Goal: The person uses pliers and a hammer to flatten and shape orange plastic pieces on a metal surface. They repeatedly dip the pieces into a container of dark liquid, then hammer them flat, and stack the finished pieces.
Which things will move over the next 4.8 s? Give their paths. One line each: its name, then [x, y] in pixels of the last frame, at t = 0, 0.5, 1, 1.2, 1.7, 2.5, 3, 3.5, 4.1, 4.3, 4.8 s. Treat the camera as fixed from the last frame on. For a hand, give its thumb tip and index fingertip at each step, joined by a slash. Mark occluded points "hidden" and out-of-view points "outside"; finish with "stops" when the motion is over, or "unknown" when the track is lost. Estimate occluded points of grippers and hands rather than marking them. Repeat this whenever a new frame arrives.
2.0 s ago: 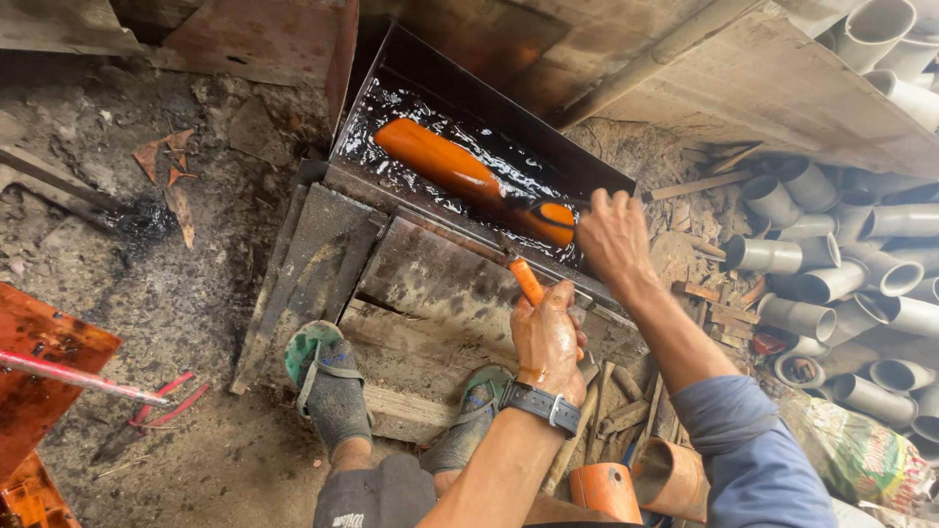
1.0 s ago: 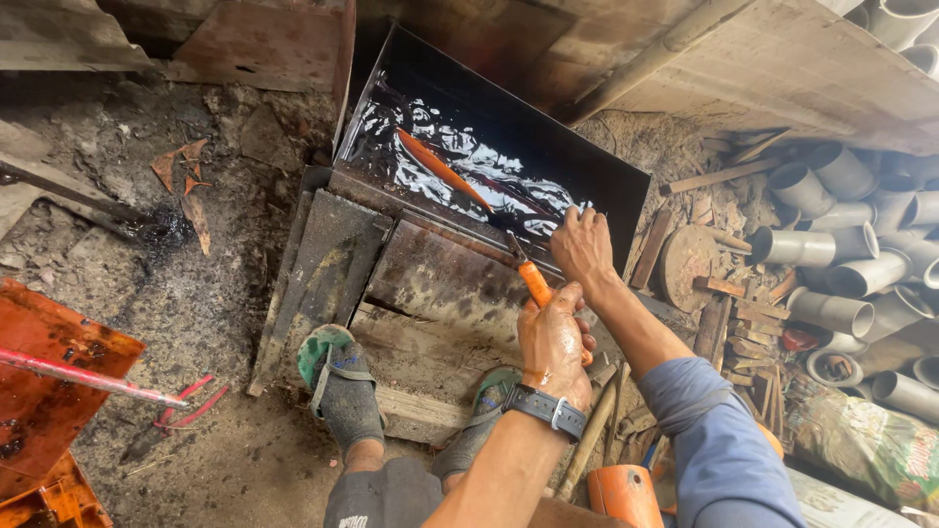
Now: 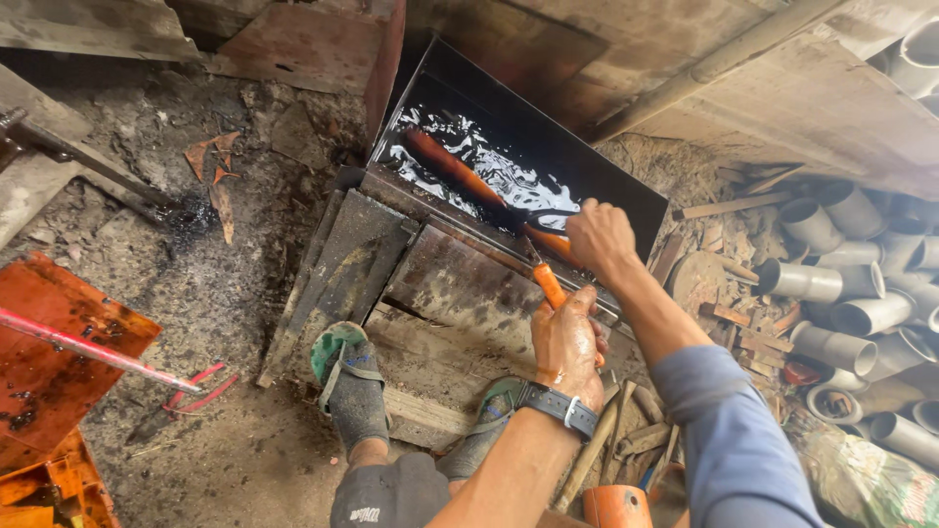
curled orange plastic sheet: [477, 186] [506, 197] [503, 197] [497, 200] [498, 199] [463, 185] [504, 194] [500, 194] [495, 193] [494, 193] [513, 186]
black flat-jawed metal tongs: [543, 220] [571, 232] [539, 227] [542, 234] [546, 220] [510, 218] [566, 209] [531, 222] [524, 225] [526, 228] [535, 217]
right hand: [582, 233]/[585, 233] [623, 239]/[628, 244] [579, 249]/[589, 247] [583, 249]/[592, 250] [593, 227]/[598, 230] [548, 213]/[555, 220] [621, 219]/[623, 215] [566, 225]/[570, 228] [559, 224]/[563, 229] stops

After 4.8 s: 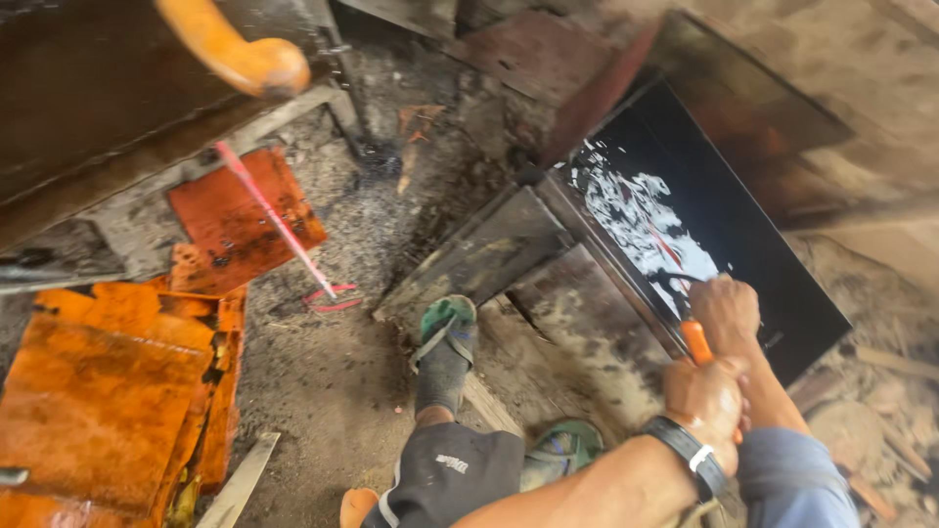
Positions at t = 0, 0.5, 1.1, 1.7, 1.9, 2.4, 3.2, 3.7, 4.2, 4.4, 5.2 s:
curled orange plastic sheet: [668, 249] [654, 233] [779, 240] [764, 252] [804, 255] [789, 311] [737, 308] [757, 318] [748, 309] [756, 310] [757, 294]
orange-handled pliers: [694, 337] [665, 335] [647, 318] [644, 318] [641, 316] [641, 318] [675, 363] [684, 366] [668, 344] [657, 326] [699, 290]
black flat-jawed metal tongs: [678, 287] [734, 283] [843, 335] [777, 371] [782, 363] [773, 366] [760, 381] [773, 389] [767, 389] [772, 390] [762, 391]
left hand: [740, 364]/[731, 374] [706, 346]/[700, 355] [680, 326]/[670, 338] [677, 327]/[670, 338] [673, 325]/[665, 337] [673, 332]/[666, 340] [671, 399]/[679, 389] [679, 398]/[688, 389] [664, 386]/[670, 373] [655, 369]/[660, 363] [676, 330]/[684, 336]
right hand: [702, 303]/[703, 308] [777, 326]/[784, 322] [878, 402]/[874, 388] [793, 439]/[792, 435] [771, 424]/[776, 424] [734, 401]/[729, 408] [728, 397]/[708, 403] [739, 401]/[718, 407] [739, 406]/[715, 411] [745, 407]/[720, 413] [739, 410]/[711, 401]

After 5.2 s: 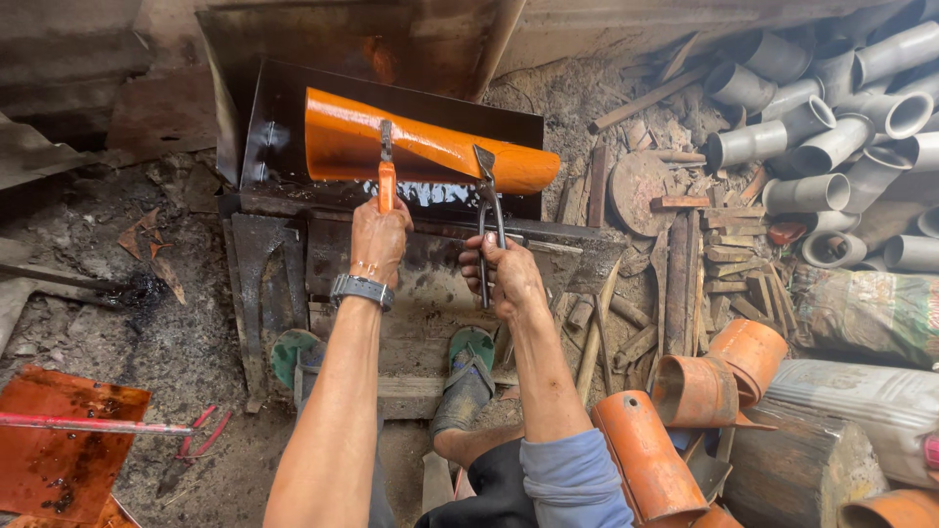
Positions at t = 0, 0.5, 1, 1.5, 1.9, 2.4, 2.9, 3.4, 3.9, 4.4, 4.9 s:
curled orange plastic sheet: [423, 150] [338, 118] [282, 111] [283, 117] [281, 114] [293, 117] [298, 121] [21, 404] outside outside outside
orange-handled pliers: [386, 179] [347, 153] [320, 155] [316, 159] [320, 161] [318, 155] [310, 144] outside outside outside outside
black flat-jawed metal tongs: [490, 208] [456, 207] [441, 214] [443, 210] [440, 209] [447, 193] [472, 179] [244, 323] outside outside [36, 476]
left hand: [404, 218]/[408, 218] [380, 201]/[375, 192] [357, 204]/[355, 199] [349, 204]/[352, 201] [352, 202]/[355, 203] [349, 200]/[352, 199] [351, 183]/[342, 178] [77, 488]/[91, 485] outside outside outside
right hand: [489, 233]/[471, 243] [461, 232]/[442, 242] [451, 225]/[437, 245] [452, 226]/[438, 245] [451, 225]/[439, 246] [453, 217]/[443, 237] [470, 195]/[468, 210] [275, 350]/[286, 367] outside outside [89, 493]/[128, 491]

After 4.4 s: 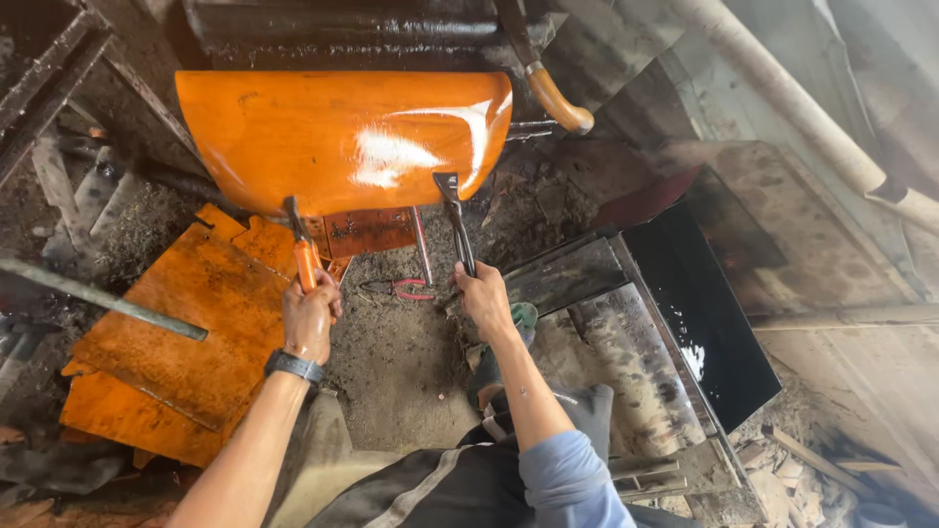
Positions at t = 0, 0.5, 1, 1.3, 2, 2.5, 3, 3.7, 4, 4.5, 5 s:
curled orange plastic sheet: [349, 138] [374, 168] [386, 178] [384, 180] [383, 178] [384, 193] [387, 190] [366, 191] [377, 197] [384, 190] [409, 191]
orange-handled pliers: [305, 257] [336, 288] [346, 295] [349, 299] [353, 299] [352, 308] [348, 299] [326, 299] [323, 301] [342, 292] [370, 285]
black flat-jawed metal tongs: [458, 226] [468, 253] [473, 261] [473, 259] [476, 259] [472, 266] [482, 261] [471, 250] [466, 264] [486, 259] [509, 253]
left hand: [334, 294]/[330, 290] [358, 321]/[356, 320] [364, 327]/[365, 324] [368, 327]/[368, 325] [372, 325]/[370, 324] [368, 329]/[370, 329] [359, 322]/[360, 328] [331, 328]/[332, 328] [328, 327]/[324, 335] [350, 314]/[348, 328] [368, 310]/[366, 318]
right hand: [457, 264]/[454, 284] [468, 285]/[467, 304] [470, 290]/[468, 309] [471, 291]/[469, 308] [474, 291]/[471, 308] [471, 292]/[470, 308] [483, 289]/[480, 306] [474, 286]/[468, 303] [467, 291]/[465, 310] [485, 285]/[484, 298] [507, 280]/[502, 291]

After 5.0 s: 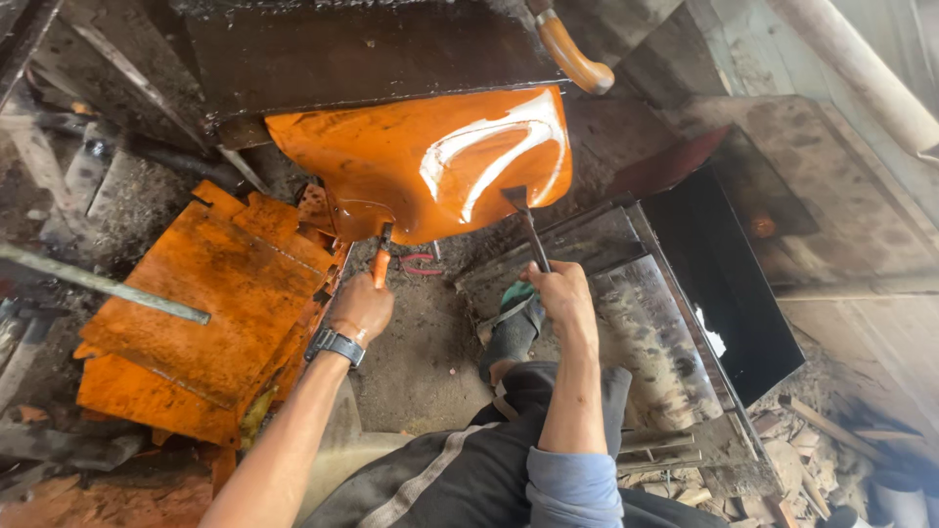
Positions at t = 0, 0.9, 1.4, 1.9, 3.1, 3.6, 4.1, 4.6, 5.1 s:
curled orange plastic sheet: [423, 161] [391, 157] [418, 138] [408, 109] [410, 108] [410, 107] [409, 110] [413, 114] hidden
orange-handled pliers: [381, 263] [333, 263] [363, 225] [343, 154] [346, 315] [320, 376] stops
black flat-jawed metal tongs: [530, 232] [492, 225] [524, 196] [496, 145] [467, 161] [461, 158] [461, 165] [463, 164] [446, 158]
left hand: [380, 289]/[377, 296] [356, 291]/[353, 292] [385, 251]/[390, 257] [374, 194]/[371, 187] [355, 348]/[358, 350] [320, 414]/[305, 383] stops
right hand: [526, 260]/[521, 272] [494, 252]/[489, 273] [523, 233]/[512, 252] [494, 184]/[485, 199] [465, 196]/[462, 214] [462, 202]/[455, 217] [465, 207]/[461, 220] [470, 205]/[469, 219] [445, 189]/[441, 205]

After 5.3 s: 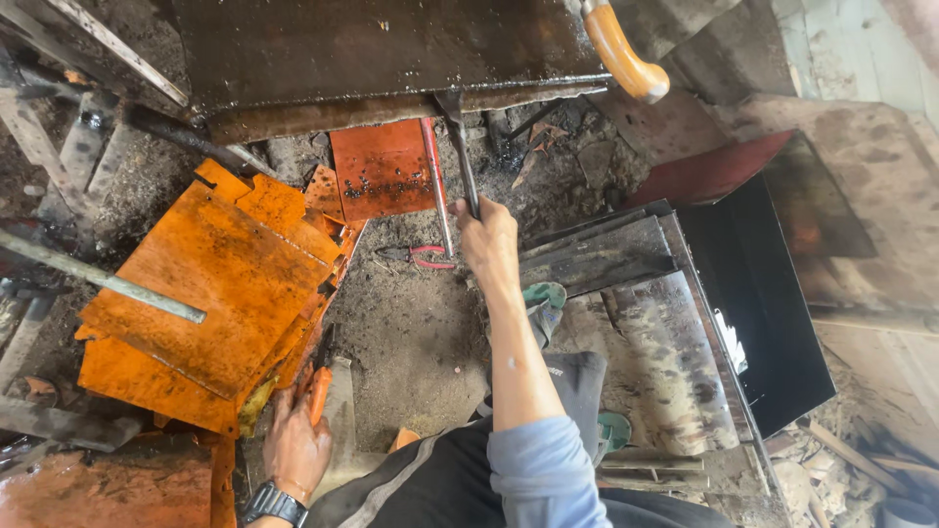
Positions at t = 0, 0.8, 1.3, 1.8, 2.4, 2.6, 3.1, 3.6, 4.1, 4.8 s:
orange-handled pliers: [320, 384] [400, 290] [609, 274] [688, 347] [678, 382] [684, 374] [677, 364] [655, 316] [669, 331] [682, 340]
black flat-jawed metal tongs: [462, 157] [500, 225] [598, 229] [685, 297] [671, 322] [678, 315] [674, 300] [652, 235] [673, 266] [679, 271]
long red metal lever rod: [437, 186] [437, 186] [437, 186] [456, 167] [435, 163] [464, 136] [451, 167] [440, 171] [471, 139] [425, 164]
left hand: [320, 420]/[306, 390] [402, 336]/[401, 316] [493, 296]/[490, 284] [464, 212]/[461, 219] [444, 226]/[437, 232] [449, 176]/[451, 195] [457, 217]/[454, 225] [441, 237]/[431, 231] [454, 160]/[450, 173] [424, 234]/[407, 236]
right hand: [463, 200]/[457, 212] [496, 242]/[479, 254] [599, 265]/[591, 271] [688, 336]/[677, 338] [684, 368]/[672, 369] [686, 366]/[672, 367] [672, 343]/[659, 343] [635, 313]/[632, 309] [660, 324]/[651, 323] [667, 332]/[657, 338]

